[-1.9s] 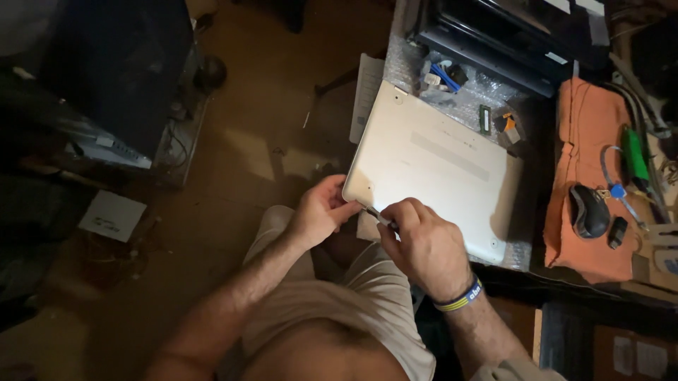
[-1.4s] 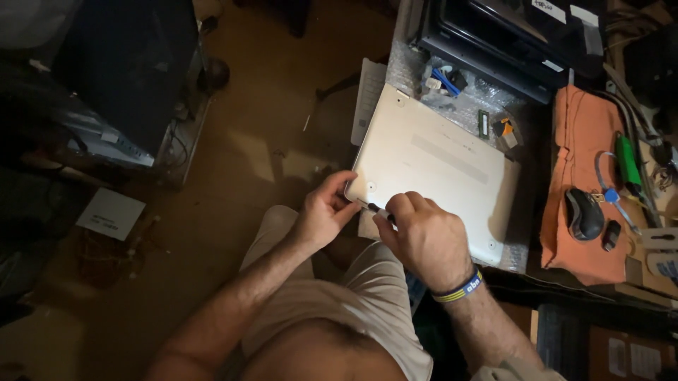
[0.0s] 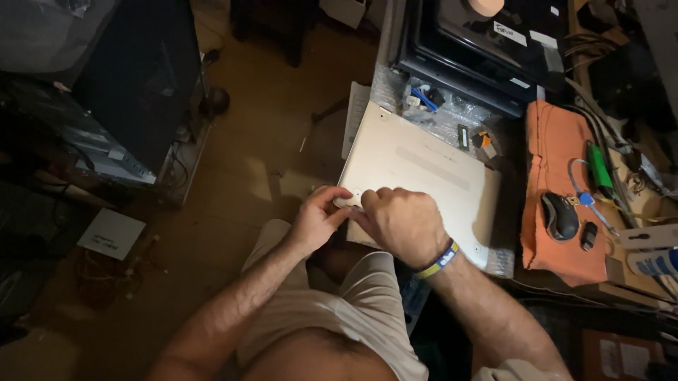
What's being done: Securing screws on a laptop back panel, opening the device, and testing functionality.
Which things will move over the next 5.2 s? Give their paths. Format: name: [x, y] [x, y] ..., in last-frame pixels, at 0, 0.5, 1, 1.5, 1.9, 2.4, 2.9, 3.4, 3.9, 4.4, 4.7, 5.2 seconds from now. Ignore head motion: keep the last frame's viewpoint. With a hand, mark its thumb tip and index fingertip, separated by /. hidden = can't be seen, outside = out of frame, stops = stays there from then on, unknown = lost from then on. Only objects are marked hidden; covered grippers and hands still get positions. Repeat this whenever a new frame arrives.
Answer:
small precision screwdriver: [359, 208] hidden hidden hidden hidden hidden hidden hidden hidden [613, 173] [624, 150] [591, 145]
left hand: [348, 209]/[349, 194] [348, 209]/[350, 195] [363, 210]/[361, 192] [355, 210]/[362, 192] [360, 217]/[364, 190] [355, 213]/[362, 195] [364, 209]/[353, 212] [365, 210]/[357, 212] [350, 210]/[356, 195] [349, 218]/[362, 204] stops
right hand: [356, 217]/[376, 211] [356, 214]/[376, 209] [355, 209]/[373, 206] [359, 211]/[373, 207] [352, 211]/[366, 201] [356, 209]/[366, 197] [363, 207]/[369, 203] [363, 207]/[372, 206] [364, 214]/[372, 204] [559, 174]/[568, 169] [598, 163]/[600, 175] [577, 154]/[580, 159]

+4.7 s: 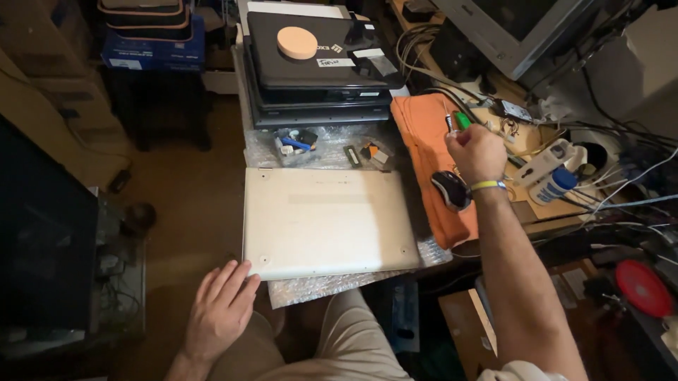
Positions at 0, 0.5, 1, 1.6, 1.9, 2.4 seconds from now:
small precision screwdriver: [449, 125] [437, 126] [439, 135] [439, 135] [439, 135] hidden
left hand: [252, 290]/[257, 278] [253, 293]/[257, 276] [255, 290]/[258, 274] [223, 322]/[223, 304] [228, 312]/[228, 296] [230, 276]/[230, 263]
right hand: [451, 136]/[460, 145] [441, 132]/[448, 135] [399, 154]/[407, 154] [361, 157]/[346, 145] [362, 160]/[359, 155] [362, 146]/[365, 143]

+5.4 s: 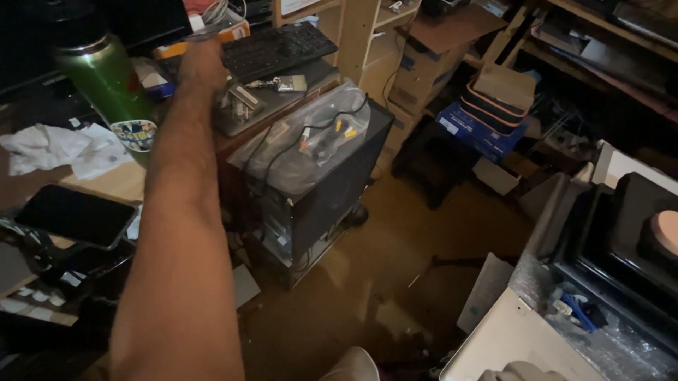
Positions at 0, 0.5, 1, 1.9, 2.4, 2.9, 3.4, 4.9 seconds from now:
silver HP laptop: [519, 355] [519, 355] [519, 355] [519, 355] [519, 355] [519, 355] [519, 355] outside
small orange and gray package: outside outside outside outside outside [621, 315] [621, 322] [621, 322]

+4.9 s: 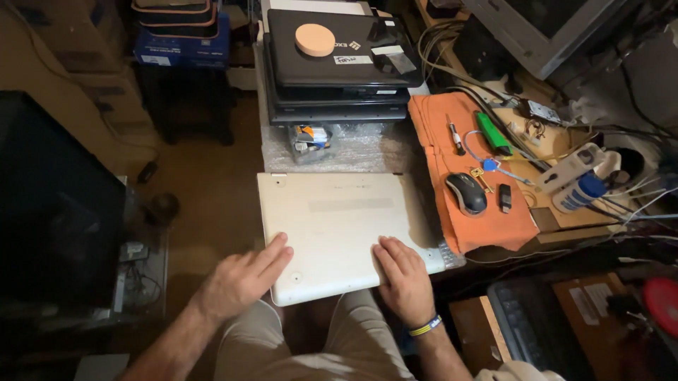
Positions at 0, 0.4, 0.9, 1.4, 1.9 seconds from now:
silver HP laptop: [344, 233] [348, 244] [349, 217] [319, 209] [337, 229]
left hand: [275, 260]/[289, 250] [296, 280]/[291, 260] [305, 164]/[275, 115] [298, 110]/[317, 88] [375, 154]/[337, 139]
right hand: [385, 264]/[375, 246] [394, 272]/[378, 256] [399, 249]/[385, 235] [387, 258]/[393, 234] [367, 272]/[355, 246]

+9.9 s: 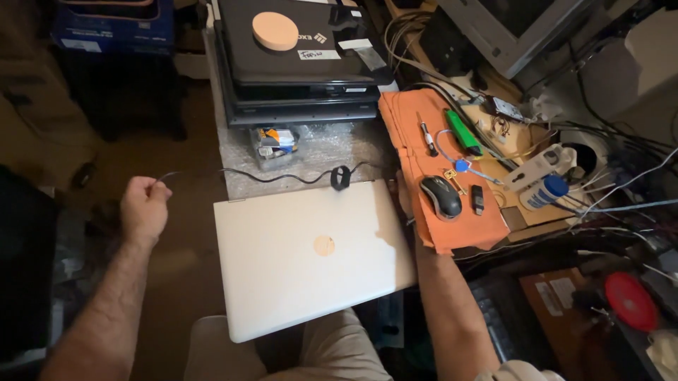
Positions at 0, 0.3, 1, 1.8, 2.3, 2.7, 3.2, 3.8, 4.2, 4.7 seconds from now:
left hand: [159, 187]/[161, 187] [181, 206]/[176, 202] [207, 226]/[208, 220] [215, 227]/[209, 217] [219, 223]/[211, 214] [219, 229]/[209, 222] [248, 335]/[223, 285] [254, 340]/[225, 289] [253, 337]/[225, 288] [244, 342]/[230, 308]
right hand: [394, 172]/[393, 170] [391, 173]/[390, 171] [409, 218]/[408, 217] [386, 168]/[387, 170] [380, 172]/[380, 168] [385, 184]/[396, 163] [340, 315]/[331, 277] [342, 313]/[324, 278] [333, 312]/[318, 299] [391, 278]/[411, 252]

